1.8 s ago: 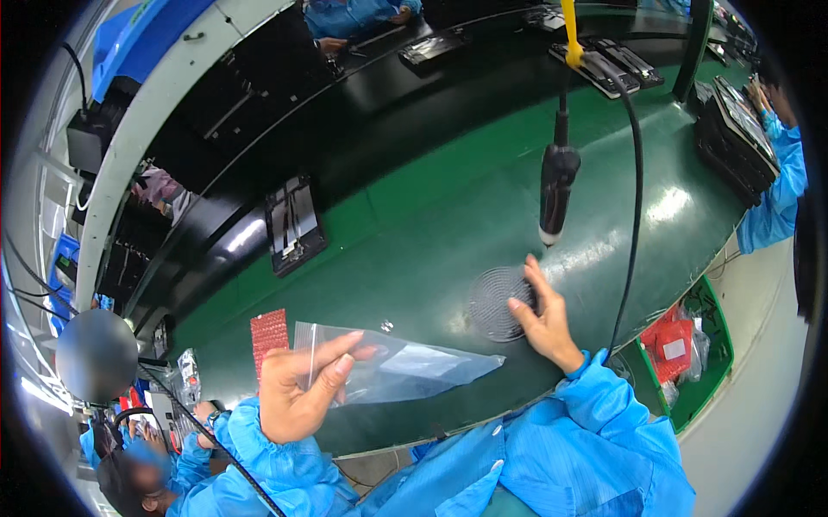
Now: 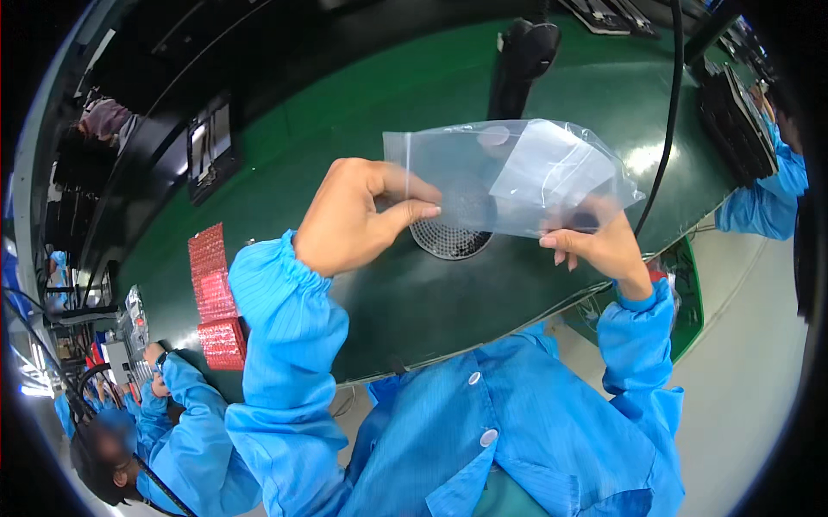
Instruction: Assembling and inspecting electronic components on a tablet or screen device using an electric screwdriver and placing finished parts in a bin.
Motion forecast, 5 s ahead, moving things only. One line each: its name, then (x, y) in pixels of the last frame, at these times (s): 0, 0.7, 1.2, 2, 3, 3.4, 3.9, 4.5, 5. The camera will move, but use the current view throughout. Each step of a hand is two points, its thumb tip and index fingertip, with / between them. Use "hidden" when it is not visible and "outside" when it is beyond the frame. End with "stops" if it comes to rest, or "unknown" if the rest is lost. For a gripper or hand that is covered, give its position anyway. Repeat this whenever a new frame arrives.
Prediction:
clear plastic bag with white label: (511, 177) (512, 185) (518, 176) (509, 176) (498, 166) (501, 164) (522, 165) (522, 177) (504, 130)
left hand: (421, 215)/(425, 204) (439, 222)/(434, 215) (441, 225)/(438, 219) (436, 224)/(433, 218) (433, 226)/(434, 219) (436, 226)/(439, 221) (458, 245)/(470, 212) (453, 238)/(449, 219) (445, 209)/(450, 189)
right hand: (546, 241)/(548, 221) (577, 240)/(580, 237) (592, 231)/(596, 228) (587, 222)/(590, 216) (601, 204)/(600, 187) (601, 197)/(600, 188) (618, 186)/(610, 183) (617, 188)/(612, 187) (617, 179)/(607, 172)

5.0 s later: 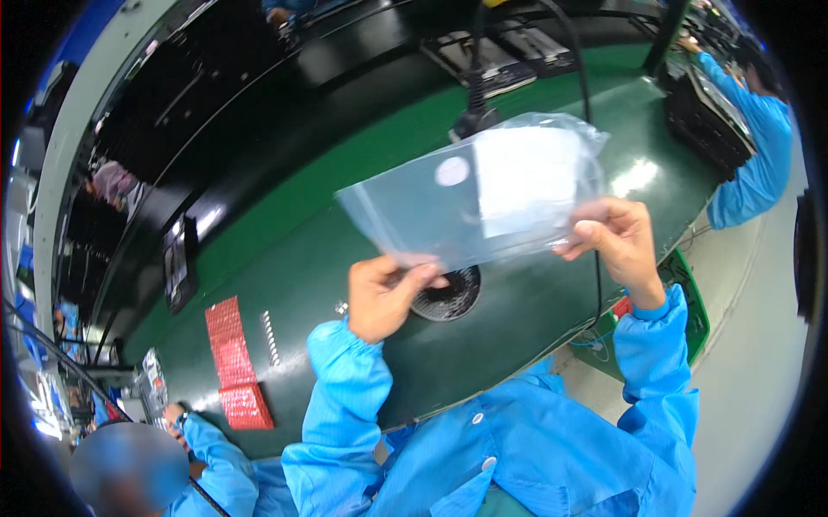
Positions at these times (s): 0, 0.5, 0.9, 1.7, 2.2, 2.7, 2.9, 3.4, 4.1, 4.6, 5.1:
clear plastic bag with white label: (476, 194) (446, 201) (473, 223) (762, 284) (647, 299) (649, 305) stops
round perforated screw tray: (445, 287) (445, 287) (445, 287) (445, 287) (445, 287) (445, 287) (445, 287) (442, 276) (453, 271) (462, 236) (447, 198)
black electric screwdriver: (475, 129) (475, 129) (475, 129) (475, 129) (475, 129) (475, 129) (475, 129) (474, 135) (536, 164) (536, 142) (539, 146)
left hand: (430, 274)/(433, 255) (403, 264)/(408, 259) (394, 279)/(401, 273) (353, 315)/(353, 294) (377, 314)/(378, 298) (422, 322)/(405, 288) (427, 350)/(397, 302) (484, 323)/(443, 261) (473, 299)/(439, 234) (486, 266)/(456, 207) (477, 221)/(438, 174)
right hand: (581, 222)/(572, 217) (563, 243)/(559, 233) (582, 175)/(571, 167) (753, 325)/(757, 322) (623, 338)/(642, 321) (630, 356)/(646, 338) (506, 311)/(550, 267) (437, 150)/(456, 131) (492, 179)/(507, 169) (494, 171)/(514, 162) (499, 175)/(517, 153)

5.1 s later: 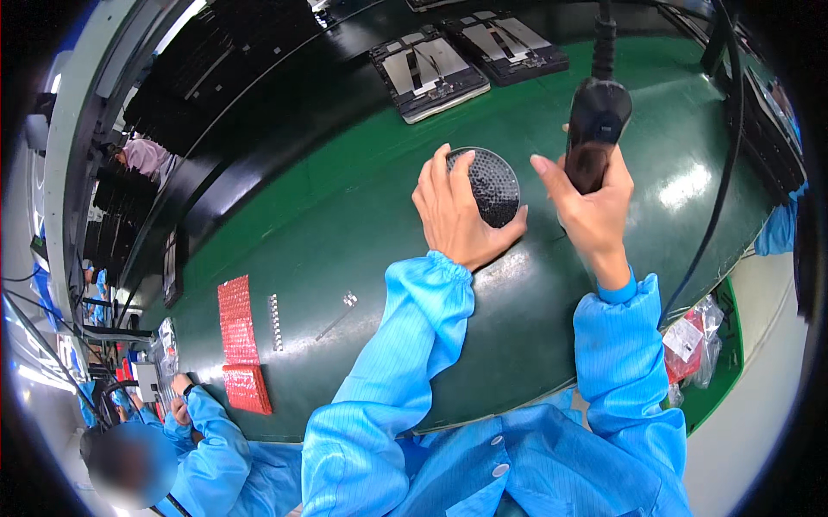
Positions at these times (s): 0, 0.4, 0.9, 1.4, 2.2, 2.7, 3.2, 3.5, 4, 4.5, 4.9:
round perforated screw tray: (480, 189) (477, 164) (539, 247) (556, 257) stops
black electric screwdriver: (594, 136) (604, 140) (641, 109) (623, 107) (653, 118) (666, 151) (613, 155) (604, 150) (593, 153) (577, 195) (368, 196)
open tablet assembly: (430, 75) (430, 75) (430, 75) (423, 80) (416, 209) (441, 286) stops
small metal bracket: hidden hidden hidden hidden hidden (356, 303) (347, 314) (354, 315) (395, 345) (400, 313) (400, 279)
left hand: (514, 219)/(471, 160) (509, 182)/(464, 137) (493, 239)/(482, 228) (373, 153)/(392, 115) (400, 291)/(406, 242) (361, 312)/(344, 298) (351, 319)/(344, 314) (351, 322)/(342, 317) (391, 339)/(383, 340) (382, 312)/(376, 306) (393, 279)/(391, 278)
right hand: (544, 165)/(567, 140) (554, 151)/(577, 134) (601, 134)/(627, 131) (608, 131)/(631, 115) (616, 129)/(634, 129) (590, 158)/(611, 127) (528, 188)/(551, 160) (518, 189)/(539, 160) (513, 193)/(537, 165) (490, 214)/(511, 155) (324, 260)/(315, 209)

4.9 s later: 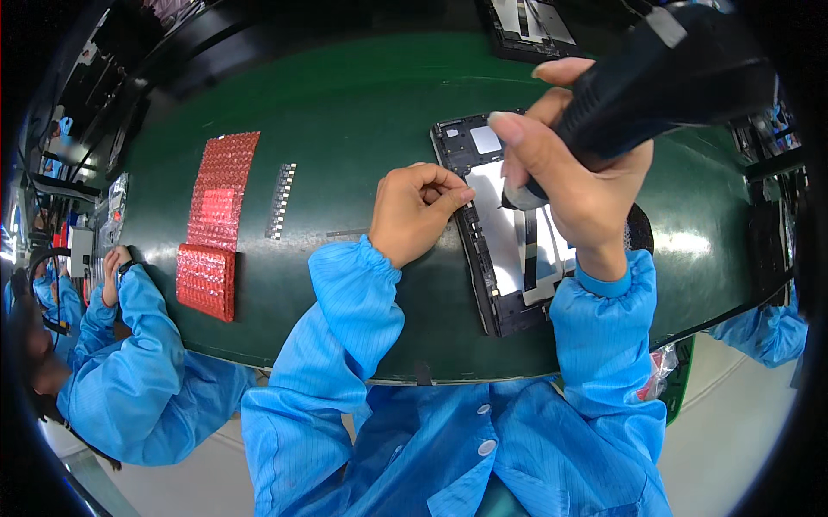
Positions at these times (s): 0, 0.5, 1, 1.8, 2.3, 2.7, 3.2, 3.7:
black electric screwdriver: (627, 101) (568, 86) (560, 88) (729, 173) (719, 193) (713, 184) (708, 184) (628, 82)
small metal bracket: hidden hidden hidden (403, 220) (423, 228) (413, 207) (448, 221) hidden
left hand: (466, 193)/(459, 191) (468, 195)/(458, 198) (465, 193)/(458, 197) (400, 235)/(391, 215) (408, 234)/(404, 224) (404, 219)/(397, 210) (433, 223)/(434, 216) (441, 196)/(444, 185)
right hand: (503, 125)/(535, 66) (451, 126)/(475, 77) (446, 131)/(468, 89) (651, 160)/(683, 91) (659, 175)/(678, 160) (644, 169)/(664, 159) (642, 171)/(664, 158) (516, 104)/(545, 56)

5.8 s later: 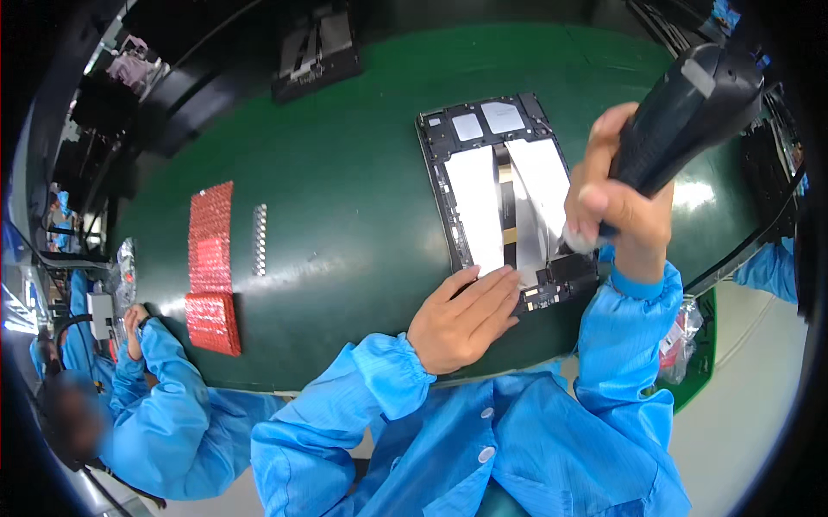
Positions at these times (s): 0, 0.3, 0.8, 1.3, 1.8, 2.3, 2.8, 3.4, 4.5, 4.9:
black electric screwdriver: (669, 129) (580, 144) (504, 153) (490, 123) (691, 119) (686, 122) (675, 116) (714, 155) (491, 93) (495, 94)
open tablet assembly: (506, 207) (430, 64) (340, 56) stops
open tablet assembly: (316, 54) (316, 54) (303, 54) (260, 59) (449, 182) (503, 235) stops
small metal bracket: hidden hidden hidden hidden hidden hidden hidden (431, 242) (445, 213) (446, 212)
left hand: (505, 325)/(515, 294) (440, 115)/(438, 85) (266, 118)/(275, 85) (222, 88)/(221, 63) (372, 264)/(374, 220) (504, 341)/(514, 310) (470, 279)/(478, 270) (421, 237)/(418, 229) (446, 218)/(434, 213) (446, 218)/(435, 216)
right hand: (583, 183)/(594, 115) (511, 232)/(512, 173) (500, 212)/(507, 176) (489, 199)/(507, 174) (620, 142)/(635, 107) (623, 125)/(640, 108) (610, 122)/(629, 111) (652, 135)/(671, 113) (395, 166)/(409, 116) (398, 168)/(408, 122)

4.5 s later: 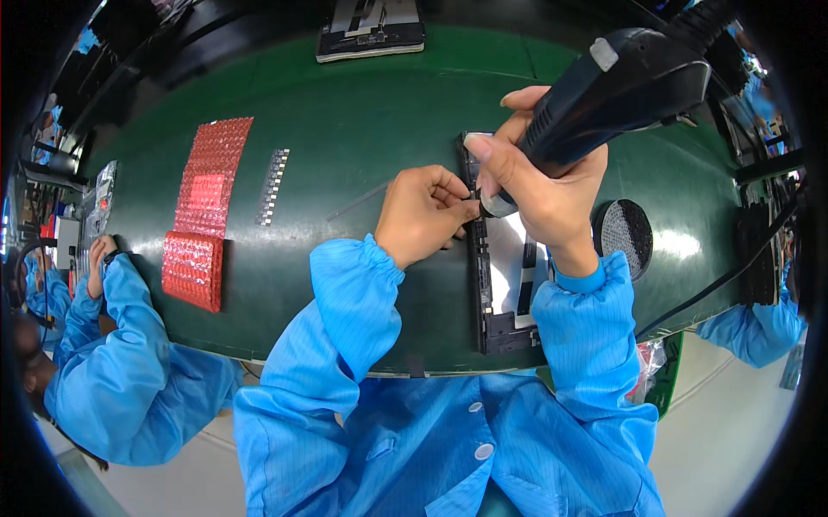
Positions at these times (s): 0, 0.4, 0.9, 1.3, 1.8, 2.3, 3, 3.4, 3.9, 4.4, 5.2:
black electric screwdriver: (589, 110) (592, 113) (592, 131) (580, 127) (424, 60) (423, 48) (422, 63) (476, 85) (735, 215) (708, 190) (707, 194)
left hand: (476, 209)/(464, 202) (477, 209)/(465, 205) (473, 209)/(462, 206) (352, 210)/(364, 167) (321, 230)/(329, 216) (441, 389)/(449, 371) (698, 456)/(693, 443) (709, 502)/(700, 494) (525, 265)/(531, 253) (448, 186)/(446, 165) (442, 195)/(442, 181)
right hand: (475, 143)/(504, 101) (475, 147)/(501, 106) (460, 171)/(490, 120) (453, 169)/(478, 124) (422, 148)/(442, 76) (422, 136)/(453, 103) (433, 150)/(456, 109) (453, 150)/(503, 106) (687, 189)/(699, 180) (652, 177)/(669, 167) (654, 175)/(671, 163)

